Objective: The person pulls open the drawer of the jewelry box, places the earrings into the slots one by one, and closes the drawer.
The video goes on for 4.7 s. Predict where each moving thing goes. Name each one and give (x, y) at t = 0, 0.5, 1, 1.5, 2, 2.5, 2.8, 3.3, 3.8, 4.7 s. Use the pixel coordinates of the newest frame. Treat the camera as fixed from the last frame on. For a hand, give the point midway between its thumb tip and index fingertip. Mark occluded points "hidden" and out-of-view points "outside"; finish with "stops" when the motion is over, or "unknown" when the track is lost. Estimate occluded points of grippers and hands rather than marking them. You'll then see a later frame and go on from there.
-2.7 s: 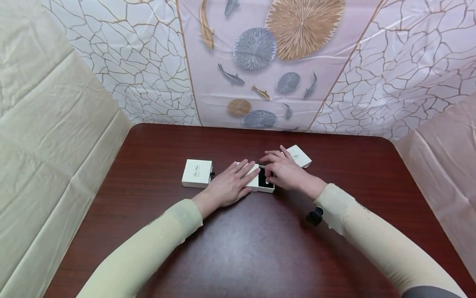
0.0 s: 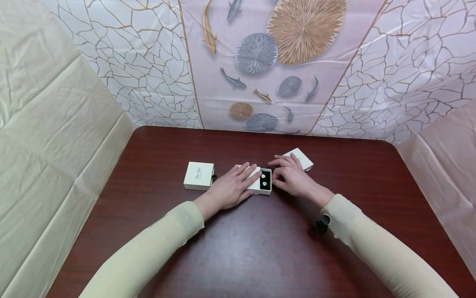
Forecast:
white jewelry box with sliding drawer: (298, 161) (298, 161) (298, 161) (298, 161) (294, 162) (295, 164) (295, 164) (294, 163) (289, 170) (289, 181)
right hand: (280, 182) (273, 182) (269, 182) (269, 181) (289, 167) (298, 162) (297, 163) (295, 163) (292, 171) (291, 185)

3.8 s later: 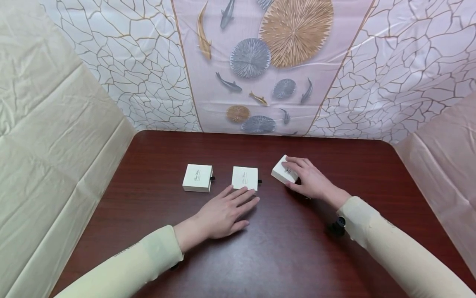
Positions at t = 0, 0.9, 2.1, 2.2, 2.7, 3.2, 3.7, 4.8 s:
white jewelry box with sliding drawer: (286, 171) (285, 181) (286, 182) (286, 182) (287, 182) (287, 182) (286, 182) hidden
left hand: (259, 210) (262, 215) (276, 202) (279, 200) (292, 190) (296, 187) (298, 186) unknown
right hand: (289, 172) (288, 185) (292, 185) (296, 184) (314, 185) (313, 196) (313, 203) (312, 200)

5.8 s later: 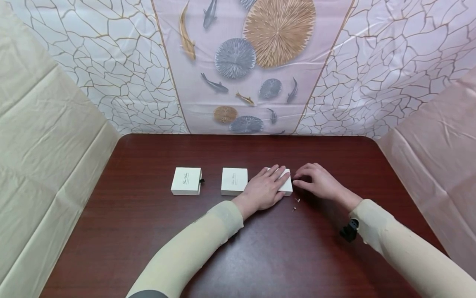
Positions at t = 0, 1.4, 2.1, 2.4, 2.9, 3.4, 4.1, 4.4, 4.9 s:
right hand: (298, 180) (297, 182) (303, 183) (305, 183) (312, 184) (314, 182) (312, 195) (306, 198) (304, 199)

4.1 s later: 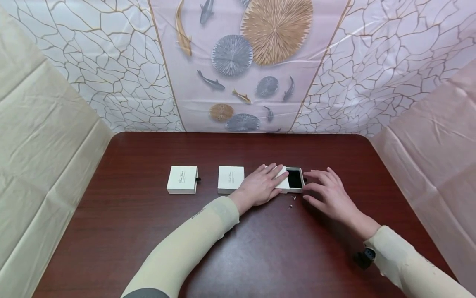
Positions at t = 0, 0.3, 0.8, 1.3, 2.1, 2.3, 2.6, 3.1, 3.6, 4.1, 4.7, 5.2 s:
small shiny stud earring: (295, 198) (295, 198) (294, 198) (293, 197) (294, 198) (296, 191) (298, 179) (295, 175) stops
right hand: (308, 193) (303, 196) (300, 196) (299, 197) (302, 197) (303, 191) (304, 180) (300, 175) stops

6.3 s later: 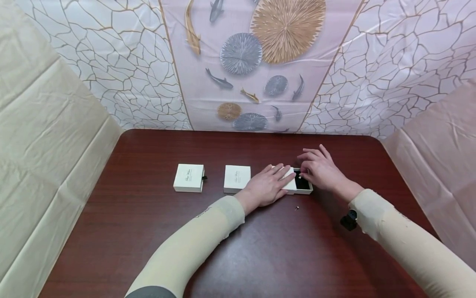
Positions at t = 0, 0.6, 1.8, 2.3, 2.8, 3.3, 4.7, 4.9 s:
small shiny stud earring: (297, 207) (297, 207) (297, 207) (297, 207) (297, 207) (297, 211) (302, 215) (302, 216)
right hand: (307, 174) (307, 175) (311, 189) (308, 203) (303, 206) (303, 209) (306, 211) (306, 212)

